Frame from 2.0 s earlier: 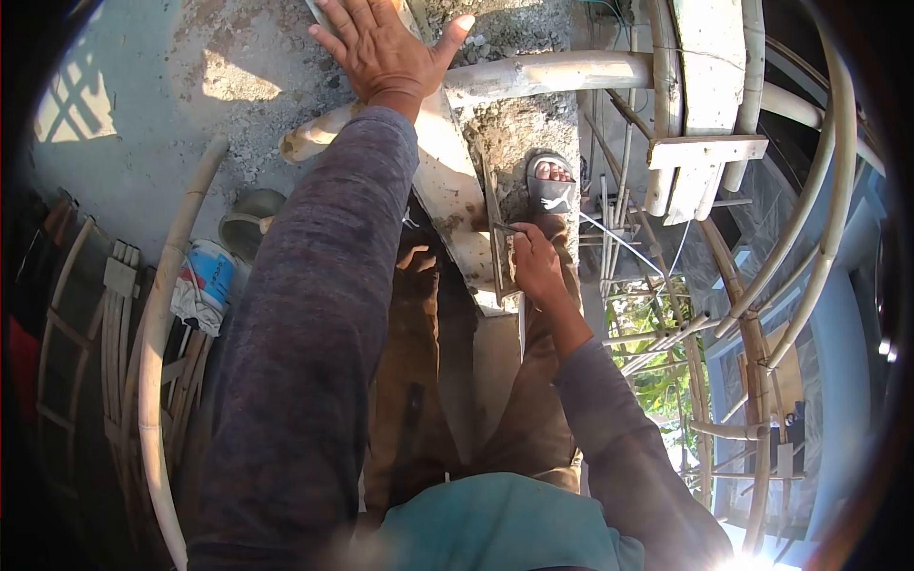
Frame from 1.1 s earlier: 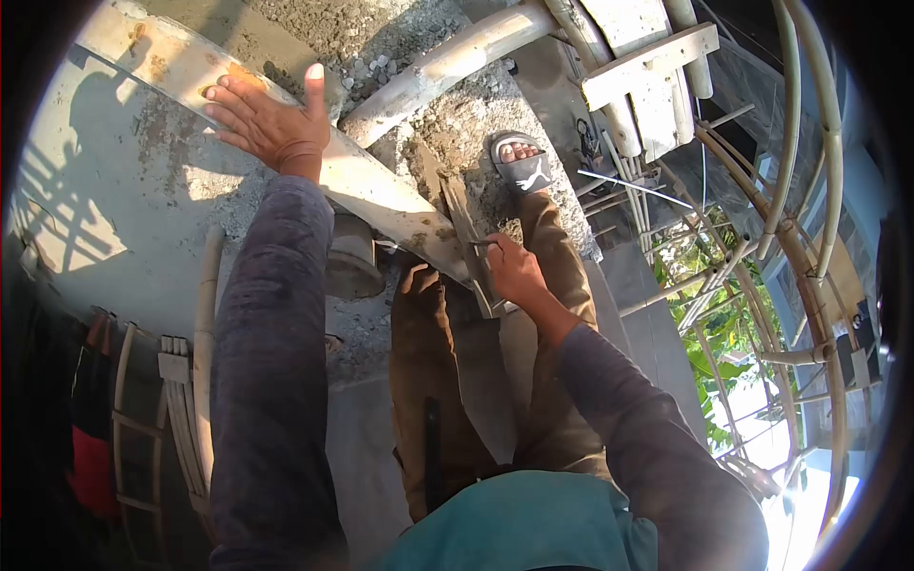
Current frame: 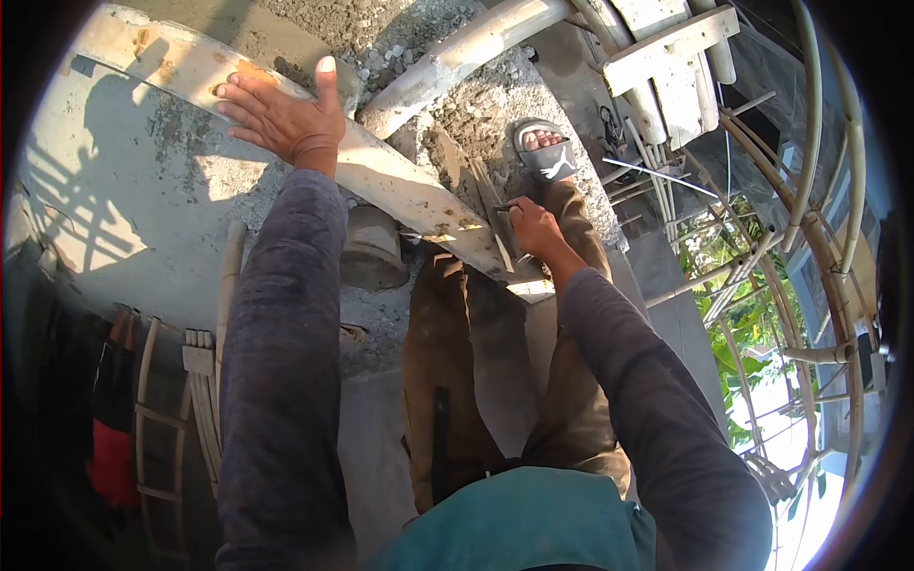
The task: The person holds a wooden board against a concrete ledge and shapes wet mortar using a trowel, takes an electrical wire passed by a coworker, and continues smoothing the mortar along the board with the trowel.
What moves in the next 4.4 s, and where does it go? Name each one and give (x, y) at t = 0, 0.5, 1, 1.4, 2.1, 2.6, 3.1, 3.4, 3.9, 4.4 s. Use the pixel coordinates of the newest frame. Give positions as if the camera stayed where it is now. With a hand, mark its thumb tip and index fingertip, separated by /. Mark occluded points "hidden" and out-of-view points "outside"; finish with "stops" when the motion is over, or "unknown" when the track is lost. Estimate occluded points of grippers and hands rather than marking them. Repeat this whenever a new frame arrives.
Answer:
plastering trowel: (494, 214) (464, 183) (550, 285) (514, 233) (531, 259) (537, 266) (498, 224) (504, 224) (506, 217) (480, 195)
right hand: (517, 209)/(514, 204) (491, 179)/(489, 179) (570, 278)/(565, 274) (529, 229)/(529, 225) (543, 254)/(543, 253) (545, 257)/(547, 251) (519, 225)/(519, 220) (520, 219)/(520, 215) (526, 212)/(523, 210) (501, 198)/(501, 194)

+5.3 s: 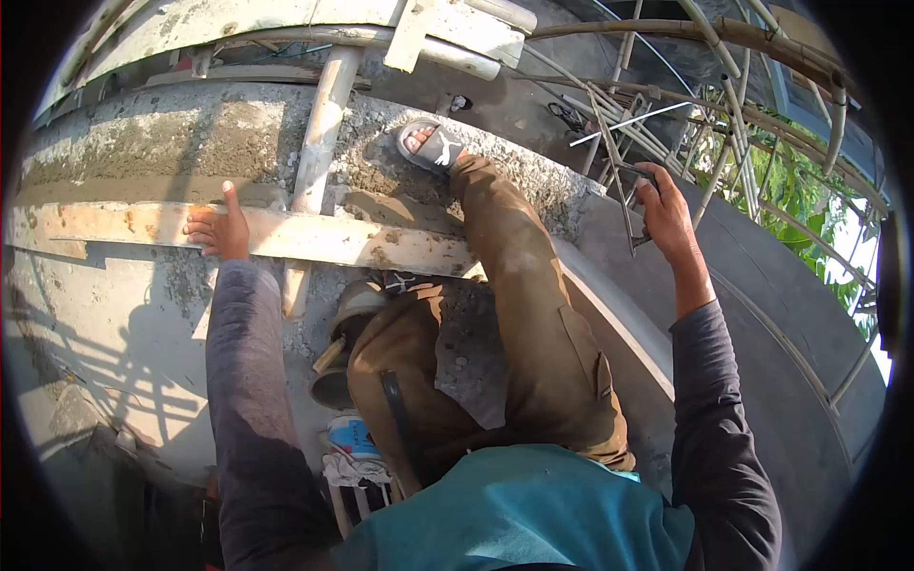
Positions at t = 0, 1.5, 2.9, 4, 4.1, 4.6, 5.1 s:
plastering trowel: (615, 171) (547, 238) (524, 233) (549, 245) (561, 251) (554, 242) (544, 241)
left hand: (227, 181)/(190, 215) (581, 265)/(545, 232) (561, 225)/(525, 198) (577, 256)/(542, 229) stops
right hand: (634, 184)/(632, 172) (557, 235)/(556, 239) (533, 243)/(532, 239) (565, 236)/(566, 247) (572, 235)/(572, 245) (565, 238)/(564, 241) (563, 235)/(561, 241)

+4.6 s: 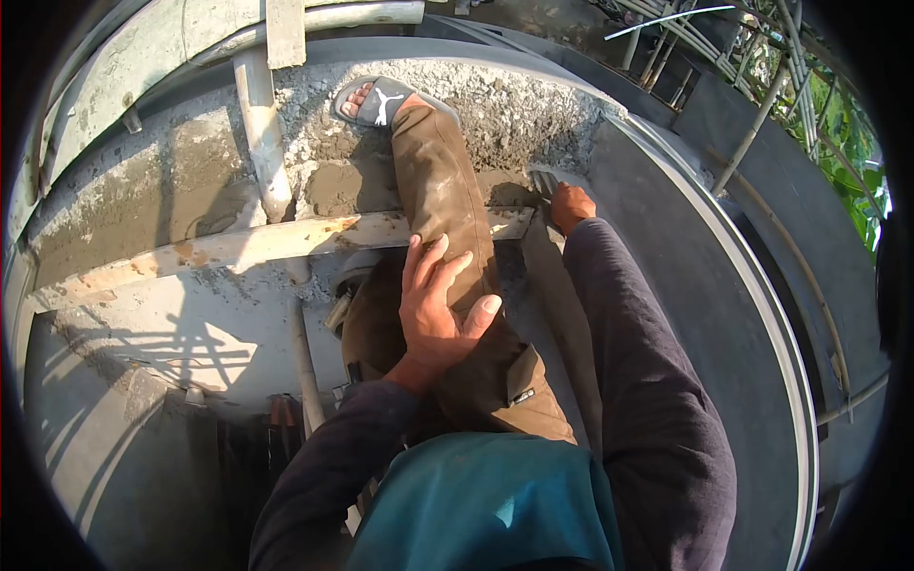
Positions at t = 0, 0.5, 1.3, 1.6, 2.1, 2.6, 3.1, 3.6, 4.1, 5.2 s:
plastering trowel: (546, 193) (533, 192) (520, 199) (529, 200) (513, 199) (531, 198) (543, 211) (564, 237) (386, 300) (268, 263)
right hand: (558, 190)/(560, 190) (555, 187)/(556, 191) (545, 192)/(547, 191) (546, 191)/(547, 192) (530, 191)/(532, 192) (547, 190)/(548, 190) (542, 234)/(552, 222) (577, 234)/(584, 195) (381, 327)/(387, 222) (248, 255)/(254, 225)

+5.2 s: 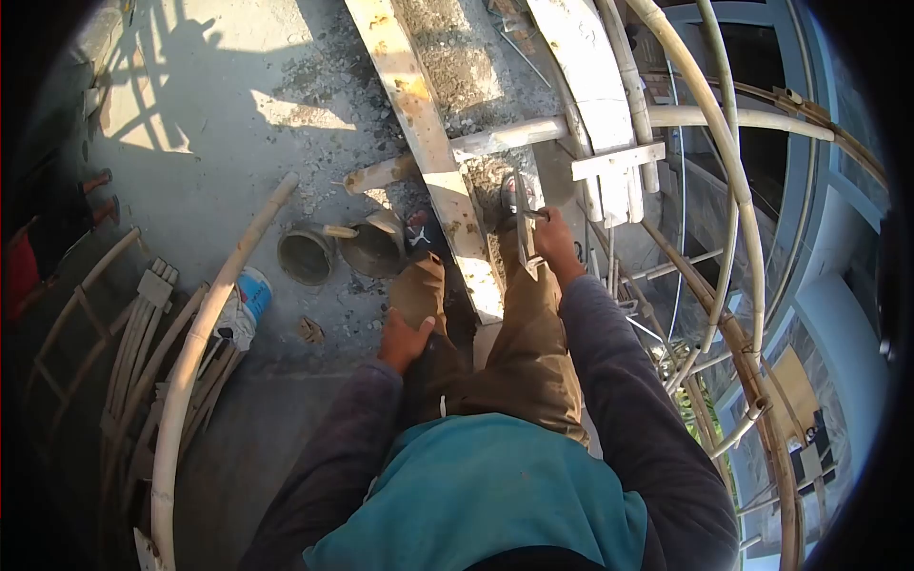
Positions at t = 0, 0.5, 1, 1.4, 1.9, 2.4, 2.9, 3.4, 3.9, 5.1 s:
plastering trowel: (523, 218) (481, 224) (478, 218) (484, 231) (481, 227) (476, 211) (477, 205) (483, 225) (481, 221) (493, 270)
left hand: (427, 317)/(394, 309) (422, 300)/(393, 303) stops
right hand: (542, 215)/(543, 208) (494, 219)/(494, 219) (495, 219)/(495, 220) (500, 232)/(499, 233) (496, 226)/(496, 228) (495, 210)/(494, 211) (494, 204)/(493, 205) (498, 225)/(495, 227) (497, 224)/(497, 227) (500, 262)/(503, 263)

